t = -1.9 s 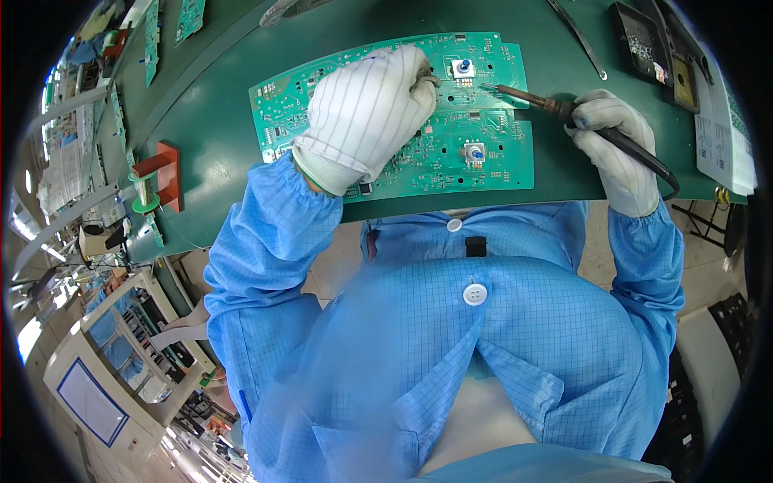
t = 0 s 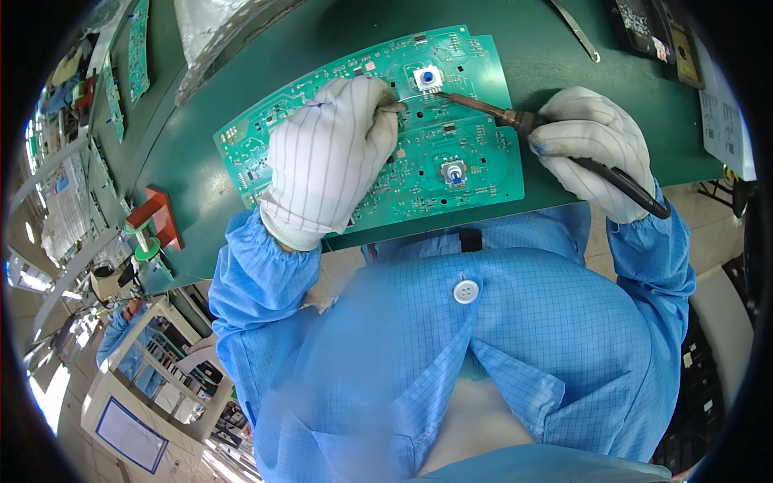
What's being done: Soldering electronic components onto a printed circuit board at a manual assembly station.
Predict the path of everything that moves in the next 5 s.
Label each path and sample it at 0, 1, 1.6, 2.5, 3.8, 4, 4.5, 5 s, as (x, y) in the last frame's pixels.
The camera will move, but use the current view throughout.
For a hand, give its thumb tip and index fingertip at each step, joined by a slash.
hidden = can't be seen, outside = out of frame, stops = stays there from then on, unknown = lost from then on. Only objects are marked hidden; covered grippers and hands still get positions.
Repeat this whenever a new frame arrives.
green printed circuit board panel: (374, 130) (374, 130) (374, 130) (345, 82) (354, 58) stops
soldering iron: (543, 129) (537, 133) (542, 136) (618, 77) (532, 143) stops
thin solder wire: (406, 101) (406, 96) (407, 94) (351, 30) (420, 46) (427, 46) (434, 48) (439, 51)
left hand: (388, 107)/(378, 102) (392, 103)/(378, 97) (396, 101)/(381, 93) (341, 54)/(336, 48) (391, 57)/(379, 39) (406, 51)/(398, 31) (406, 61)/(401, 51) (455, 48)/(438, 35)
right hand: (540, 161)/(535, 139) (536, 159)/(522, 140) (542, 163)/(535, 142) (618, 91)/(618, 67) (515, 144)/(524, 135) (517, 142)/(526, 133) stops

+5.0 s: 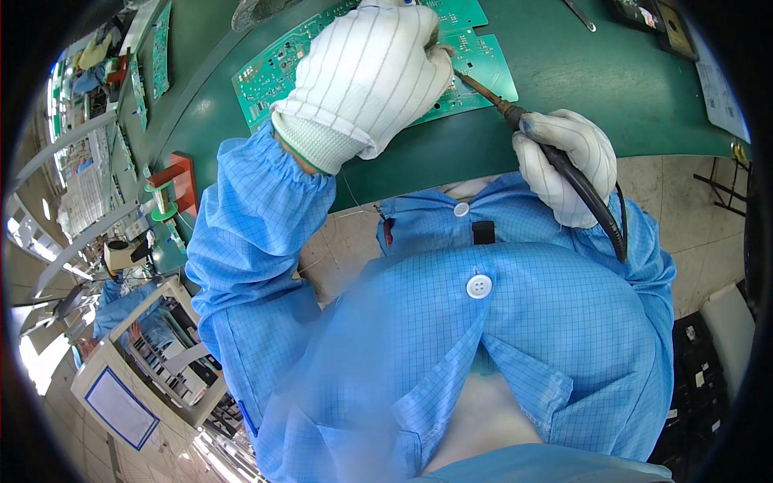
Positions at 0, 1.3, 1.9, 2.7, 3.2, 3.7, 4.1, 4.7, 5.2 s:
soldering iron: (536, 136) (543, 126) (497, 160) (487, 151) (486, 151) (477, 151) (472, 152) (546, 142) (579, 100)
thin solder wire: (444, 48) (417, 42) (419, 60) (423, 61) (429, 60) (433, 50) (419, 12) (424, 31) (422, 86)
left hand: (459, 46)/(443, 34) (440, 60)/(402, 46) (401, 61)/(390, 62) (404, 64)/(397, 54) (415, 63)/(411, 52) (414, 55)/(409, 45) (440, 46)/(441, 37) (458, 52)/(412, 42) (405, 91)/(393, 96)
right hand: (521, 136)/(529, 124) (525, 126)/(532, 117) (486, 133)/(484, 129) (473, 123)/(467, 109) (471, 124)/(468, 111) (466, 126)/(461, 111) (461, 131)/(451, 112) (524, 126)/(523, 113) (563, 96)/(568, 81)

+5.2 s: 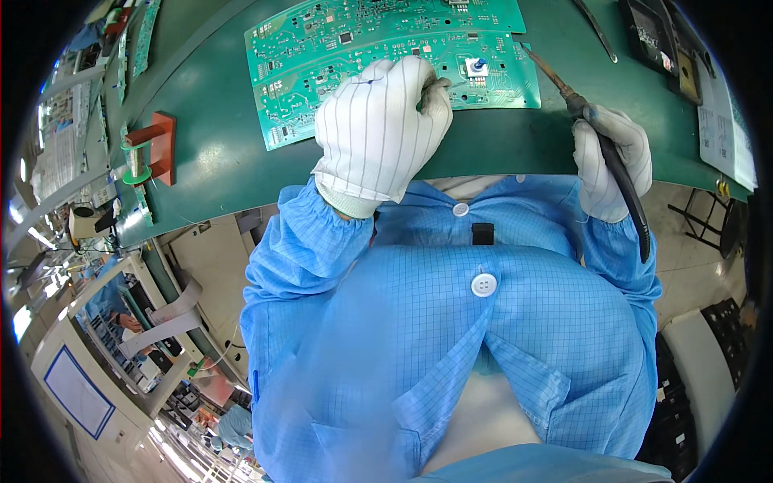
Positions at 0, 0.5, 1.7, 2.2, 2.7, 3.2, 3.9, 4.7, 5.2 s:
soldering iron: (595, 129) (601, 124) (577, 139) (572, 142) (565, 146) (561, 148) (556, 152) (556, 150) (690, 111)
thin solder wire: (451, 85) (450, 83) (449, 88) (444, 94) (448, 98) (449, 98) (447, 99) (451, 100) (518, 98)
left hand: (431, 86)/(419, 88) (435, 86)/(418, 92) (433, 87)/(419, 80) (427, 92)/(419, 86) (433, 102)/(418, 96) (436, 106)/(416, 96) (433, 108)/(419, 98) (430, 99)/(421, 93) (496, 95)/(485, 91)
right hand: (580, 122)/(590, 110) (591, 126)/(595, 111) (571, 158)/(570, 141) (566, 170)/(571, 153) (556, 173)/(561, 155) (555, 176)/(550, 155) (553, 184)/(544, 161) (557, 174)/(553, 156) (672, 120)/(677, 102)

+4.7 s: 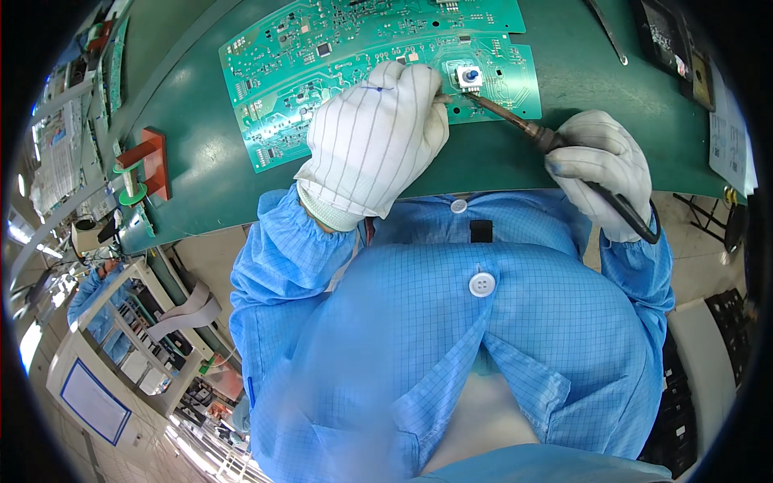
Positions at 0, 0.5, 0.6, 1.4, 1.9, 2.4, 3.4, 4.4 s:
green printed circuit board panel: (376, 60) (376, 60) (376, 60) (376, 60) (376, 60) (376, 60) (453, 87) (454, 78)
soldering iron: (562, 149) (705, 111) (708, 111) (649, 86) (642, 88) (638, 78) (667, 81) hidden
thin solder wire: (451, 97) (522, 93) (527, 90) (243, 24) (272, 64) (293, 111) (246, 51) (240, 60)
left hand: (428, 96)/(418, 91) (498, 90)/(486, 86) (501, 89)/(489, 85) (251, 36)/(248, 32) (246, 34)/(257, 36) (287, 39)/(278, 35) (292, 66)/(274, 61) (285, 73)/(267, 65)
right hand: (563, 173)/(559, 157) (681, 114)/(687, 97) (683, 114)/(690, 98) (637, 93)/(637, 74) (643, 98)/(641, 79) (645, 97)/(647, 78) (669, 100)/(677, 87) unknown

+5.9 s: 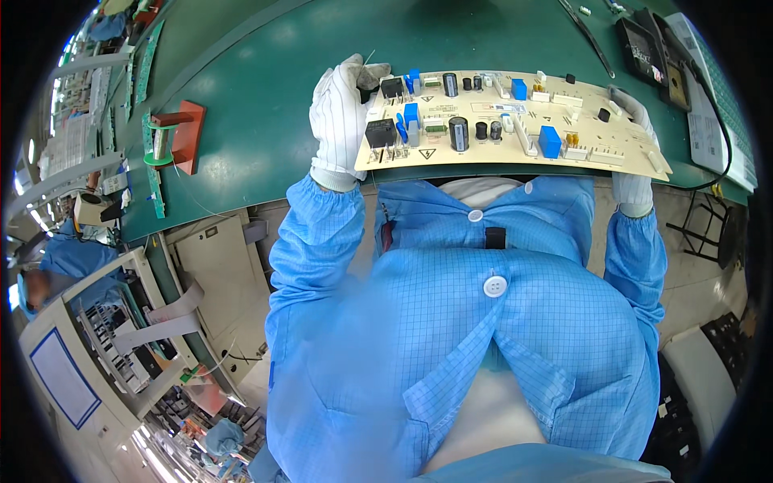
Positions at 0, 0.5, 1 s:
right hand: (612, 112)/(613, 91) (613, 115)/(612, 91) (625, 112)/(627, 85)

